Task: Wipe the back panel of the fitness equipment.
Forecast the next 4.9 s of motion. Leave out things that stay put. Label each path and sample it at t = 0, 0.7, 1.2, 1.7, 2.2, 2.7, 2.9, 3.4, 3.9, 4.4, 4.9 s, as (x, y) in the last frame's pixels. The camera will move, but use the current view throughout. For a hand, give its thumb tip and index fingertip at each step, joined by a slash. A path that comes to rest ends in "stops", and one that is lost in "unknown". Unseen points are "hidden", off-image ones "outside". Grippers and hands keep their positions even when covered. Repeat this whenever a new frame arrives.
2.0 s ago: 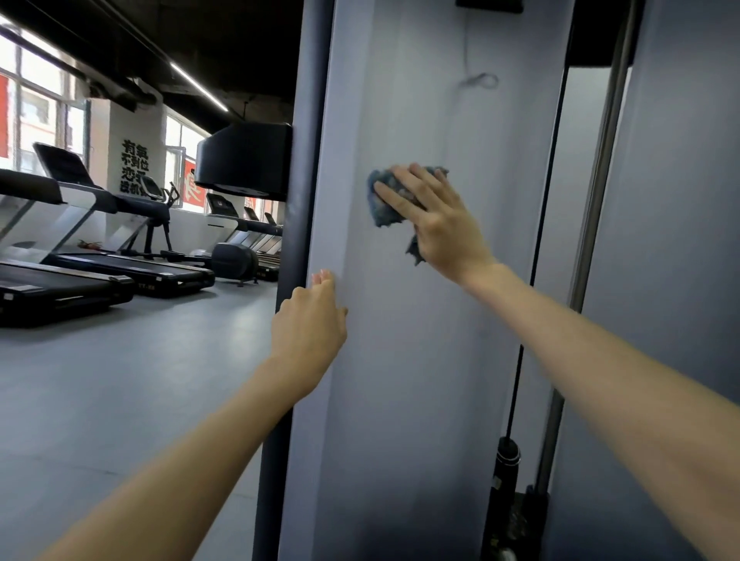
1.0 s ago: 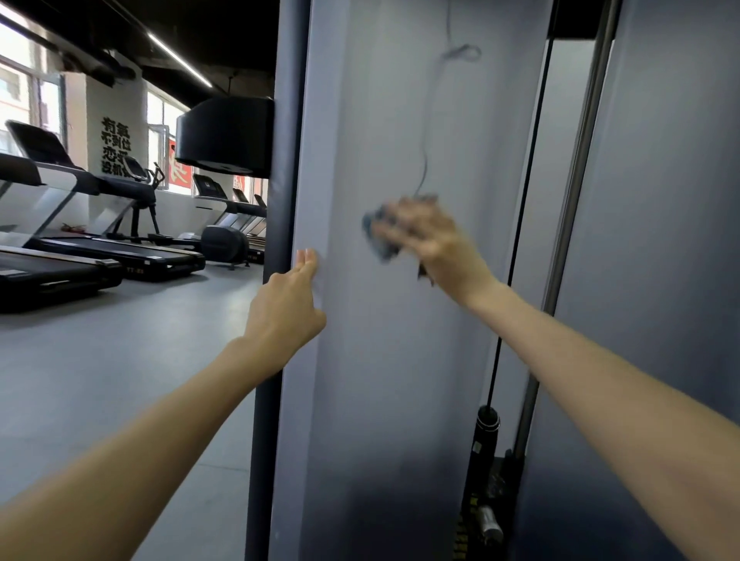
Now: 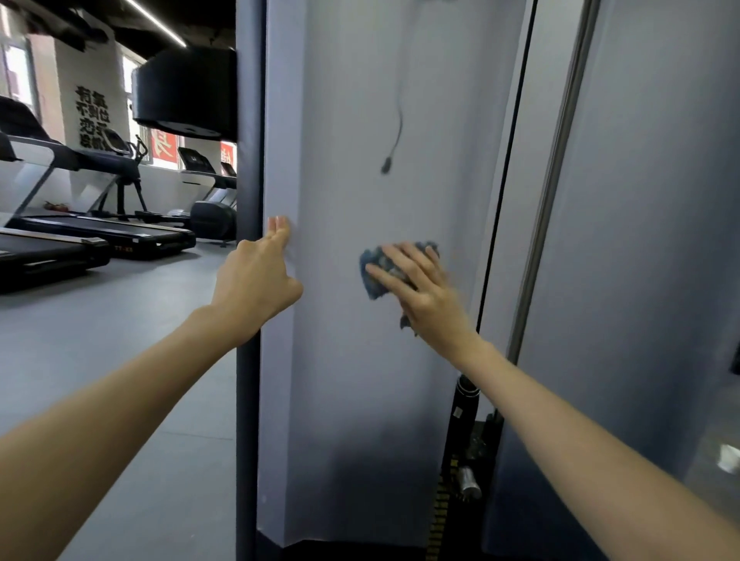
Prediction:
blue patterned cleaning cloth: (391, 268) (383, 366) (367, 417) (374, 323) (356, 334) (339, 369) (335, 433) (355, 343) (315, 473) (293, 501) (373, 398)
left hand: (275, 280)/(283, 217) (302, 283)/(282, 213) (299, 290)/(279, 239) (297, 286)/(278, 249) stops
right hand: (406, 285)/(378, 256) (402, 361)/(371, 368) (391, 429)/(352, 425) (378, 336)/(360, 311) (364, 342)/(346, 321) (350, 380)/(323, 360) (340, 447)/(322, 450) (368, 345)/(345, 334) (326, 483)/(315, 487) (309, 522)/(302, 525) (385, 405)/(358, 399)

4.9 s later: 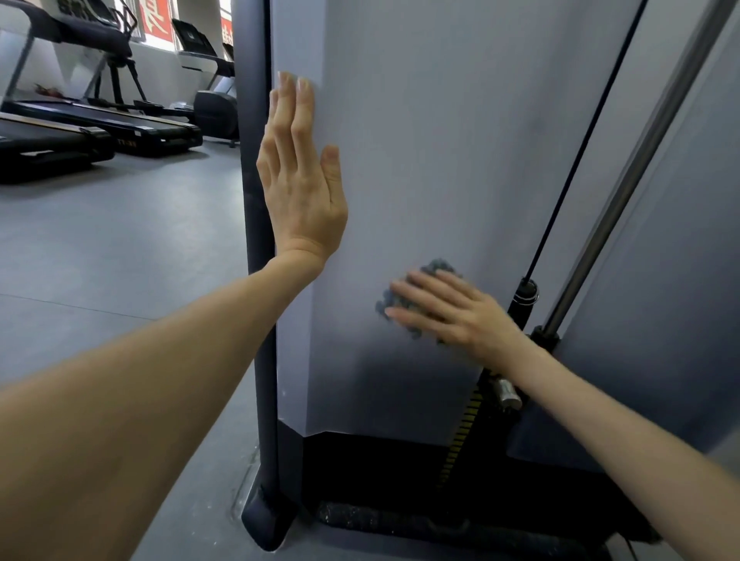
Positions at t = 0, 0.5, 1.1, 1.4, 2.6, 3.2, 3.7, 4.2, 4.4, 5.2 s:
blue patterned cleaning cloth: (414, 297) (486, 222) outside (590, 73) (458, 396) (615, 38) outside outside outside outside
left hand: (324, 137)/(295, 83) (325, 143)/(302, 87) (402, 167)/(430, 69) (429, 204)/(479, 123) (460, 217)/(479, 127) (431, 191)/(456, 144) (485, 99)/(503, 69) outside (619, 13)/outside outside/(614, 13)
right hand: (428, 305)/(395, 297) (513, 230)/(473, 207) outside (599, 105)/(642, 26) (462, 401)/(485, 368) (635, 46)/outside outside outside outside outside

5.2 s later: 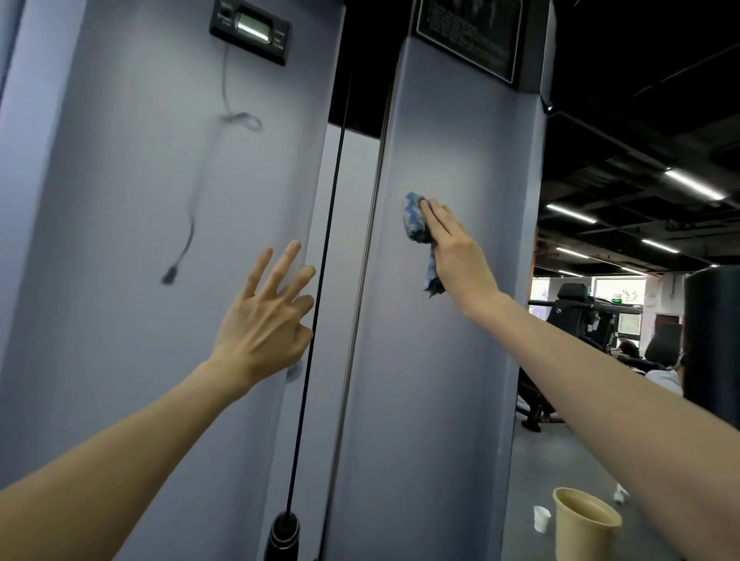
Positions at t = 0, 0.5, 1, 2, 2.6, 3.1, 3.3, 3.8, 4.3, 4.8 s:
blue patterned cleaning cloth: (419, 228) (446, 259) (481, 253) (388, 173) (472, 216) (527, 246) (530, 237) (473, 262) (375, 248) (373, 258)
left hand: (300, 319)/(289, 319) (374, 298)/(380, 280) (404, 276)/(364, 254) (396, 281)/(361, 260) (398, 279)/(360, 257) (397, 282)/(358, 259) (397, 281)/(359, 259) (397, 281)/(364, 255) (278, 360)/(276, 366) (291, 359)/(282, 375)
right hand: (443, 239)/(429, 197) (472, 273)/(453, 230) (507, 261)/(498, 222) (398, 193)/(403, 156) (498, 260)/(494, 197) (522, 267)/(552, 244) (528, 249)/(548, 236) (487, 291)/(495, 240) (379, 267)/(371, 267) (402, 291)/(375, 253)

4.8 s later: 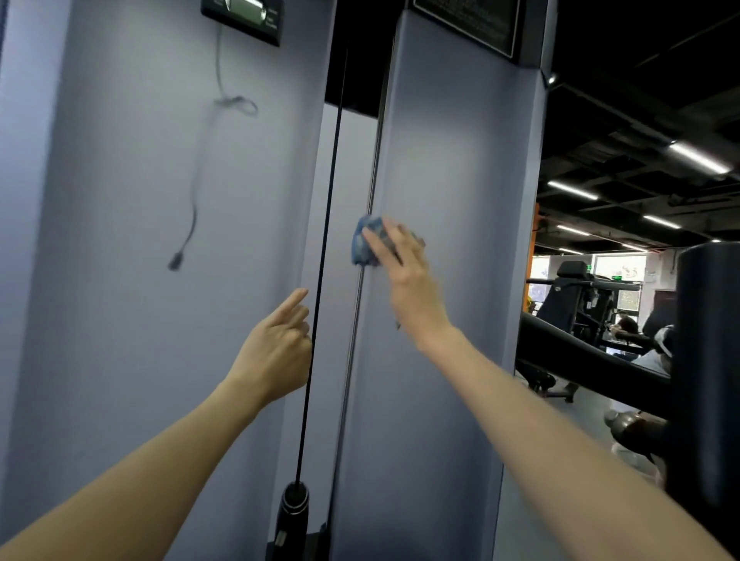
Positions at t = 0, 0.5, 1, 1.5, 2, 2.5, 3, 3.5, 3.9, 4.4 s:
blue patterned cleaning cloth: (372, 242) (452, 249) (439, 273) (496, 339) (513, 331) (378, 304) (350, 385) (364, 397) (425, 308) (398, 343)
right hand: (402, 274)/(375, 237) (454, 285)/(475, 238) (445, 311)/(453, 259) (494, 366)/(516, 326) (505, 361)/(533, 319) (396, 315)/(380, 283) (349, 392)/(340, 388) (387, 399)/(360, 381) (436, 345)/(448, 300) (423, 387)/(418, 328)

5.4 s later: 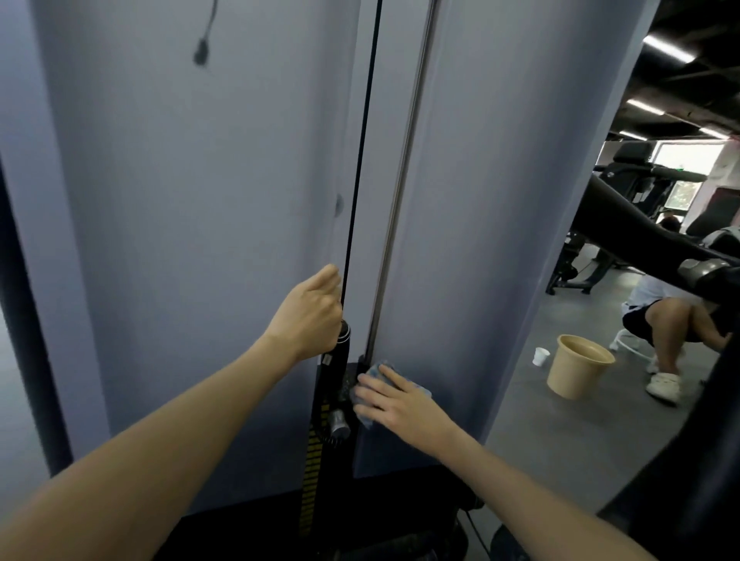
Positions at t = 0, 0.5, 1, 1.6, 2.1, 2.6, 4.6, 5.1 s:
blue patterned cleaning cloth: (379, 393) (384, 367) (429, 300) (520, 284) (533, 274) (483, 350) (416, 448) (420, 436)
left hand: (331, 315)/(313, 319) (330, 305)/(315, 319) (332, 302)/(317, 318) (328, 300)/(317, 318) (331, 300)/(316, 315) (334, 304)/(316, 319) (326, 316)/(309, 328) (327, 304)/(310, 319)
right hand: (382, 411)/(368, 409) (399, 373)/(373, 362) (427, 300)/(430, 289) (526, 286)/(560, 272) (542, 278)/(564, 276) (487, 346)/(523, 357) (424, 447)/(443, 452) (440, 426)/(463, 421)

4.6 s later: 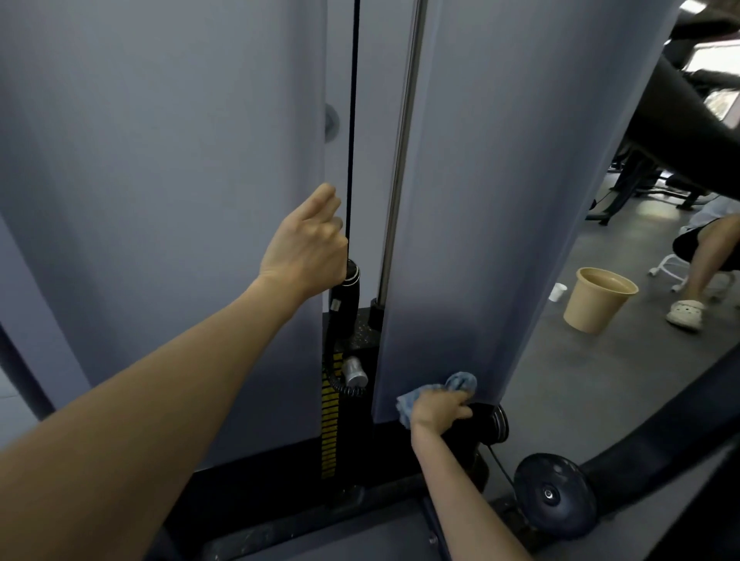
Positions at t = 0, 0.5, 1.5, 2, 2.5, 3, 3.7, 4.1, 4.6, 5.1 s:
blue patterned cleaning cloth: (437, 391) (442, 379) (479, 302) (505, 320) (530, 294) (505, 341) (459, 406) (452, 403) (409, 401) (439, 203)
left hand: (330, 253)/(311, 269) (329, 239)/(311, 258) (410, 265)/(387, 265) (406, 267)/(390, 272) (406, 266)/(393, 270) (405, 266)/(390, 269) (400, 263)/(388, 268) (403, 265)/(391, 269) (409, 266)/(394, 273) (411, 276)/(397, 275)
right hand: (447, 389)/(466, 393) (464, 368)/(488, 362) (489, 299)/(502, 274) (513, 322)/(529, 303) (554, 283)/(562, 282) (521, 336)/(539, 328) (469, 404)/(481, 401) (468, 399)/(485, 393) (422, 386)/(443, 378) (451, 220)/(452, 174)

